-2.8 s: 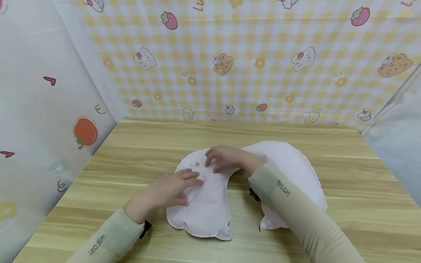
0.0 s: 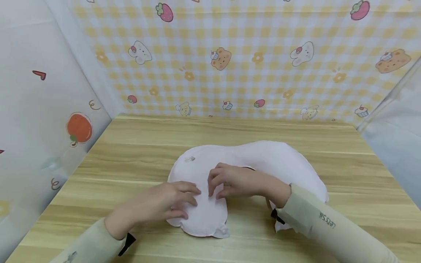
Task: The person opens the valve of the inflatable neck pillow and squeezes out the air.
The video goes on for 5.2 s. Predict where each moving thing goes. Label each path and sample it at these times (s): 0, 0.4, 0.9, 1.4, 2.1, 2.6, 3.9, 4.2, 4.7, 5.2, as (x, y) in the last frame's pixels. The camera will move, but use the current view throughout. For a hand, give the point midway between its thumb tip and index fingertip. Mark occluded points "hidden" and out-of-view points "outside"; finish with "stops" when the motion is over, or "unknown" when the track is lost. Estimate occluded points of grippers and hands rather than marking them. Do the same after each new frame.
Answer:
pale pink inflatable neck pillow: (232, 156) (231, 157) (229, 158) (228, 158) (228, 157) (229, 154) (212, 177) stops
left hand: (188, 214) (189, 221) (188, 223) (188, 220) (187, 215) (188, 214) (186, 202) (181, 186) (193, 164) (192, 171)
right hand: (211, 200) (212, 215) (214, 210) (213, 205) (210, 193) (208, 189) (206, 177) (208, 176) (212, 174) (211, 179)

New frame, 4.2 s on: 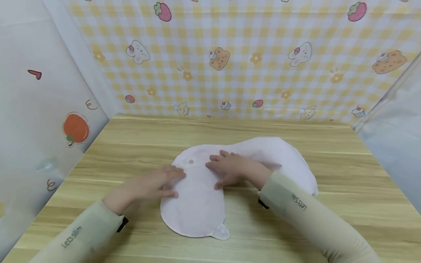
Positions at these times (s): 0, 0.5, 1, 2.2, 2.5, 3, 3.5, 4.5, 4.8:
pale pink inflatable neck pillow: (210, 177) (210, 178) (210, 179) (211, 174) (210, 173) (210, 173) (223, 156) (220, 158) (220, 158)
left hand: (179, 186) (192, 164) (190, 171) (176, 166) unknown
right hand: (206, 176) (211, 175) (210, 179) (205, 169) (203, 169) (206, 169) (209, 192) (197, 212) (197, 204)

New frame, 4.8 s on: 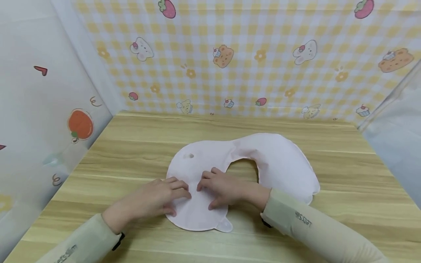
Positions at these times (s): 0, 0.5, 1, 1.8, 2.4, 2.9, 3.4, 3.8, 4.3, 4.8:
pale pink inflatable neck pillow: (224, 156) (225, 154) (227, 152) (229, 146) (222, 157) (225, 155) (223, 155) (222, 156) stops
left hand: (179, 209) (183, 203) (179, 194) (180, 187) (182, 167) (189, 155) (189, 158) stops
right hand: (201, 201) (201, 195) (200, 190) (200, 175) (229, 158) (260, 168) (259, 177) (258, 179) (261, 180) (263, 182)

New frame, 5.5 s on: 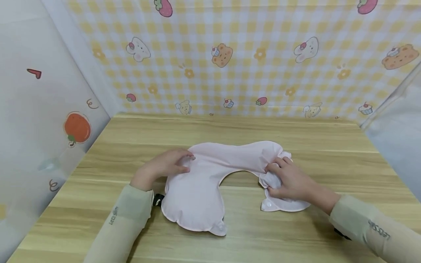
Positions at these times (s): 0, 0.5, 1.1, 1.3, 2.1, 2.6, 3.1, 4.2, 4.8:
right hand: (266, 181) (267, 186) (271, 191) (273, 189) (270, 186) (265, 160) (255, 165) (261, 168) (262, 168)

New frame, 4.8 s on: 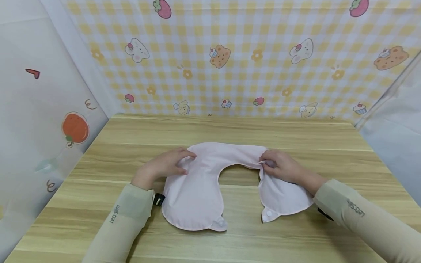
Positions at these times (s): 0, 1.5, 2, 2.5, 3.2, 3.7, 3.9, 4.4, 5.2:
right hand: (260, 166) (265, 170) (265, 181) (264, 191) (266, 190) (264, 189) (267, 195) stops

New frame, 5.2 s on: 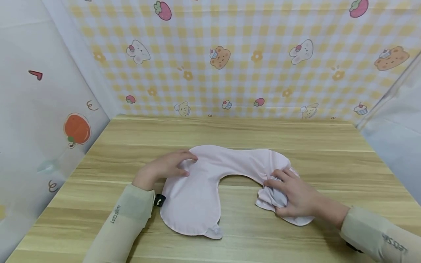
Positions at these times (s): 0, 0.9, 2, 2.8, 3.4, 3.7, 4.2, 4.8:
right hand: (267, 198) (265, 169) (242, 164) (243, 163) (266, 180) (259, 178) (251, 175) (235, 165)

